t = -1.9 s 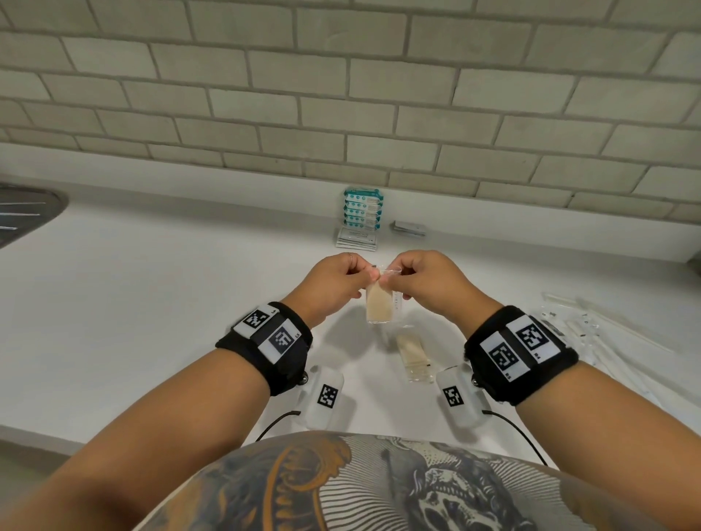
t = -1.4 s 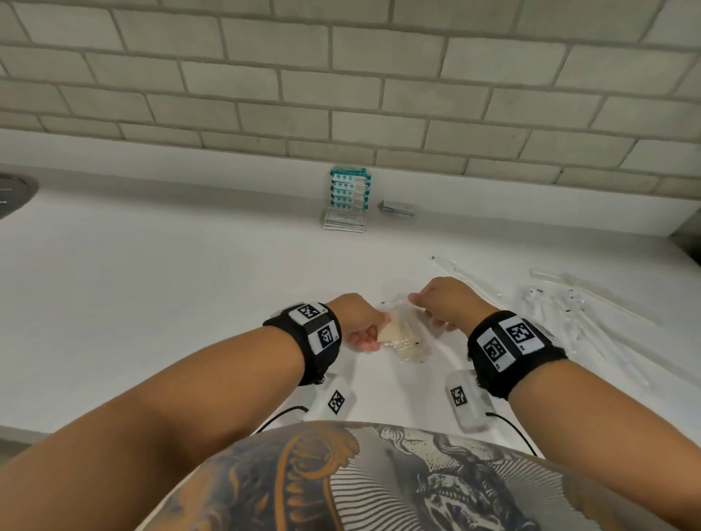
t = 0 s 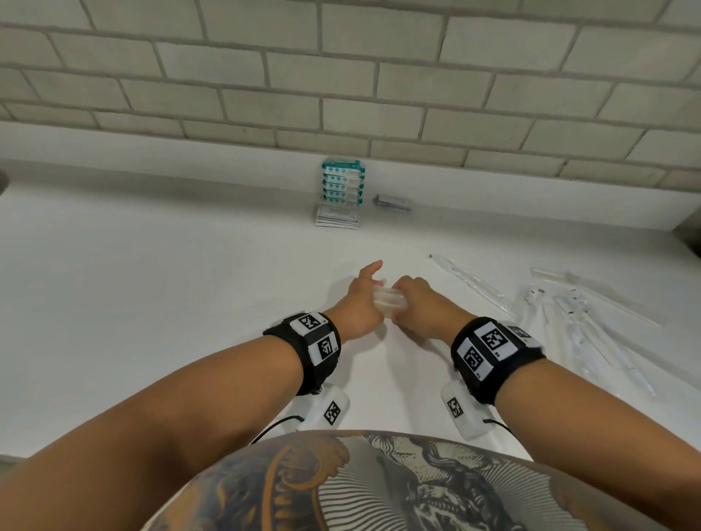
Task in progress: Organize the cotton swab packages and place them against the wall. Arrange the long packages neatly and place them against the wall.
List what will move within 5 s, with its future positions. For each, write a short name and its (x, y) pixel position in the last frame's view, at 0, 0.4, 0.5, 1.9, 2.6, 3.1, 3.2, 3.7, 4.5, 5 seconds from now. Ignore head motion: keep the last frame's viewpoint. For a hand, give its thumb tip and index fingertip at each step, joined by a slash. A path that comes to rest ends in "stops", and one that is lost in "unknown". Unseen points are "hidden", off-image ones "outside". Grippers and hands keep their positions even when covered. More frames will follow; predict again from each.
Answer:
clear cotton swab packets: (389, 300) (387, 301) (386, 301) (395, 221) stops
long clear package with dark tip: (471, 282) (471, 282) (471, 282) (471, 282) (471, 282) (466, 306) (475, 307) (493, 283) (602, 325) (487, 246)
left hand: (377, 314)/(379, 265) (380, 282)/(386, 266) (383, 308)/(381, 271) (387, 217)/(387, 232) (387, 208)/(369, 210) (432, 300)/(442, 279) (429, 298)/(434, 296) (481, 310)/(464, 307) (606, 366)/(571, 353) (483, 285)/(475, 289)
right hand: (396, 312)/(394, 295) (395, 311)/(395, 303) (394, 311)/(394, 305) (400, 223)/(403, 226) (447, 197)/(449, 212) (526, 297)/(509, 291) (580, 301)/(558, 295) (584, 395)/(596, 381) (655, 335)/(646, 328) (535, 301)/(524, 280)

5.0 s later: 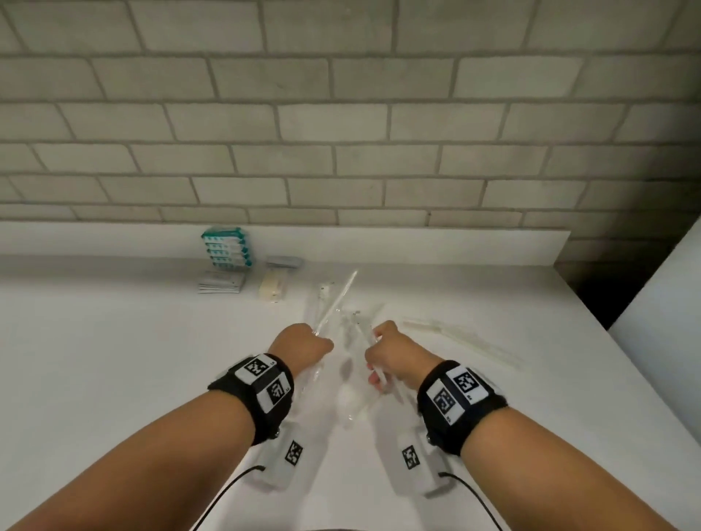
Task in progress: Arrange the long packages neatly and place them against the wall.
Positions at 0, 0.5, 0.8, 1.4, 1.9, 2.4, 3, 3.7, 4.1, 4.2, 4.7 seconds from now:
long clear package with dark tip: (334, 304) (338, 310) (336, 311) (324, 316) (299, 349) (294, 330) (310, 307) (314, 277) (312, 271) stops
long clear package with dark tip: hidden hidden hidden (366, 319) (366, 320) (337, 320) (338, 305) (326, 278) (326, 273) stops
long clear package with dark tip: hidden hidden hidden hidden hidden (412, 324) (412, 324) (397, 344) (388, 356) (381, 359) (349, 301)
long clear package with dark tip: (369, 342) (408, 309) (408, 294) stops
left hand: (326, 345)/(316, 350) (337, 315)/(320, 334) (329, 334)/(319, 328) (287, 297)/(300, 292) (289, 331)/(281, 324) (292, 356)/(284, 352) (312, 349)/(312, 315) (319, 309)/(320, 288) (335, 318)/(337, 293) stops
right hand: (376, 357)/(374, 335) (402, 309)/(419, 291) (337, 326)/(340, 311) (384, 344)/(375, 335) (382, 339)/(368, 327) (348, 356)/(346, 348) (358, 328)/(352, 330) (326, 300)/(330, 286) (395, 310)/(403, 319) (381, 336)/(397, 339) (350, 318)/(361, 309)

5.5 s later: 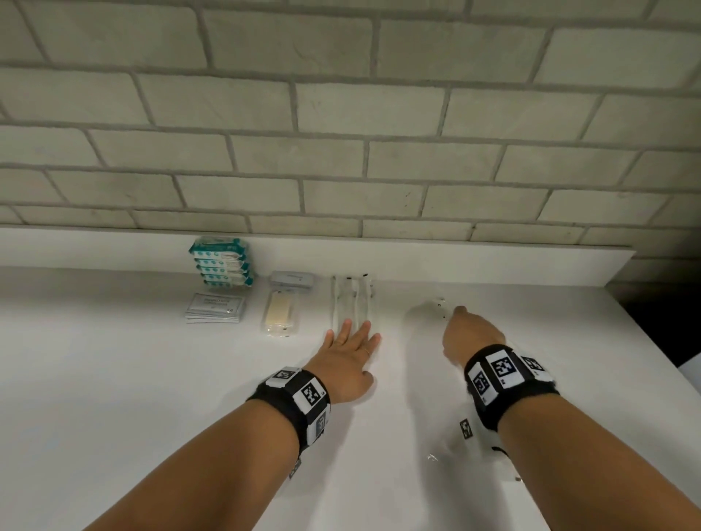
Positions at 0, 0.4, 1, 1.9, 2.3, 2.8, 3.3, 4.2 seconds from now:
long clear package with dark tip: (444, 312) (393, 327) (380, 311) stops
long clear package with dark tip: hidden hidden hidden (410, 326) (428, 286) (402, 333) (396, 322) (396, 319)
left hand: (367, 373)/(378, 333) (364, 372)/(376, 334) (385, 381)/(397, 338) (385, 377)/(391, 338) (384, 376)/(391, 338) (384, 377)/(390, 338) (380, 370)/(374, 324) (404, 377)/(401, 337)
right hand: (458, 341)/(460, 322) (425, 321)/(416, 307) (457, 338)/(465, 310) (403, 333)/(422, 330) (421, 311)/(428, 294) (404, 329)/(405, 312) (393, 336)/(401, 304) (449, 343)/(439, 330)

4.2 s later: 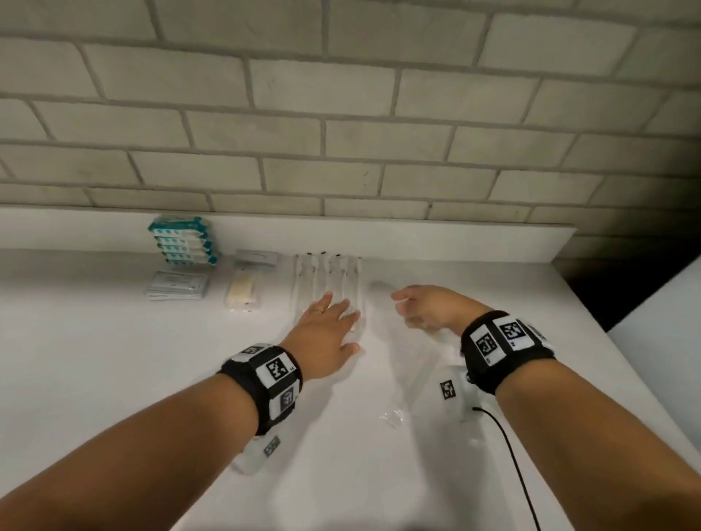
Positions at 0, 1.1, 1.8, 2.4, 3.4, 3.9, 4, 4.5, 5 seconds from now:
flat translucent long package: hidden (407, 416) (485, 304) (434, 341) (433, 389) (406, 339) (417, 331) (404, 298) (405, 304)
flat translucent long package: hidden (473, 401) (477, 379) (511, 334) (496, 393) (453, 356) (450, 344) (419, 308) (429, 314)
left hand: (358, 342)/(358, 307) (381, 443)/(369, 419) (465, 313)/(461, 298) (423, 361)/(402, 338) (418, 377)/(435, 360) (453, 394)/(418, 351) (446, 386)/(421, 341) (411, 339)/(404, 297) (411, 337)/(404, 296)
right hand: (400, 311)/(393, 300) (477, 389)/(498, 384) (491, 403)/(502, 385) (530, 373)/(526, 342) (500, 397)/(489, 366) (463, 386)/(441, 345) (455, 374)/(434, 333) (431, 326)/(414, 295) (506, 333)/(519, 326)

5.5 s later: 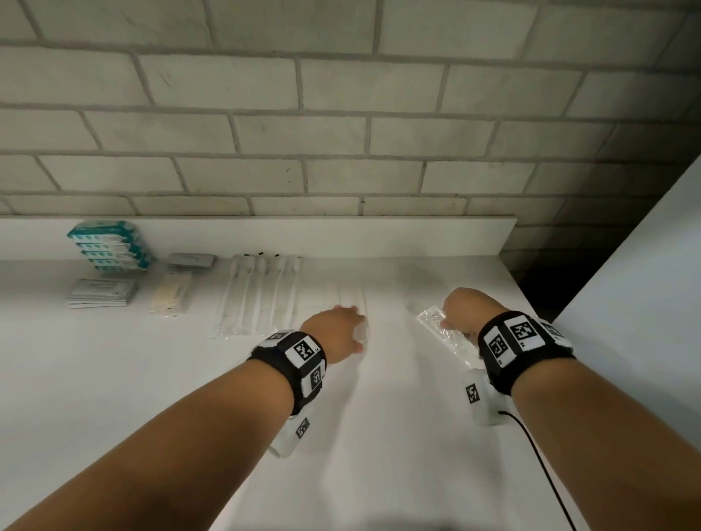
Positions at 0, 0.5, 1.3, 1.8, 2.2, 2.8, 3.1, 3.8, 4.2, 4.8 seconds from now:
flat translucent long package: (445, 333) (399, 318) (380, 294) stops
flat translucent long package: hidden hidden (427, 315) (424, 308) (402, 309) (417, 297) stops
flat translucent long package: hidden hidden hidden hidden hidden (442, 298) (452, 318) (445, 311) stops
left hand: (363, 342)/(364, 311) (360, 340)/(363, 310) (359, 339)/(362, 315) (383, 340)/(383, 327) (383, 340)/(386, 322) (417, 349)/(413, 325) (416, 336)/(411, 321) (417, 333)/(410, 313) (418, 333)/(412, 310) (387, 321)/(387, 302)
right hand: (447, 320)/(461, 327) (393, 308)/(393, 284) (438, 340)/(444, 321) (430, 300)/(420, 285) (419, 320)/(402, 298) (461, 319)/(452, 314) (462, 308)/(449, 289) (444, 326)/(432, 298) (443, 330)/(430, 302) (433, 320)/(423, 296)

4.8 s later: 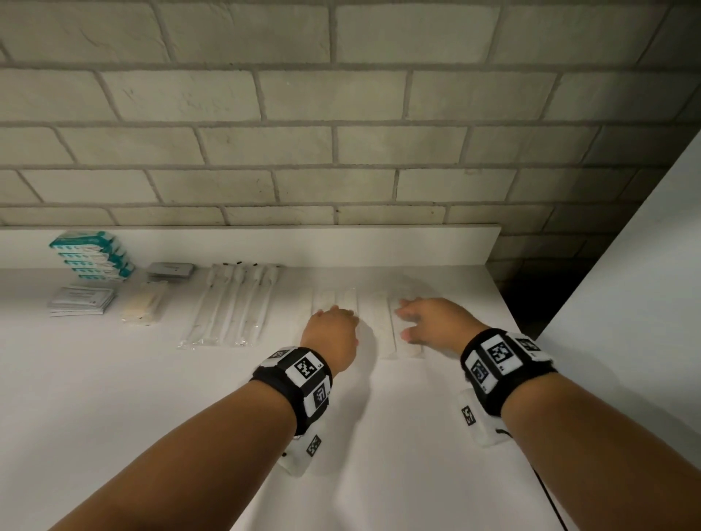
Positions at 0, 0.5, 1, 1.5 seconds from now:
flat translucent long package: (347, 299) (347, 299) (353, 312) (345, 304)
flat translucent long package: (380, 323) (379, 319) (375, 300) (375, 300)
flat translucent long package: (406, 324) (401, 303) stops
left hand: (355, 334)/(359, 314) (361, 337)/(361, 322) (331, 337)/(334, 315) (296, 338)/(308, 312)
right hand: (403, 334)/(397, 308) (391, 346)/(382, 318) (364, 346)/(361, 329) (338, 346)/(335, 329)

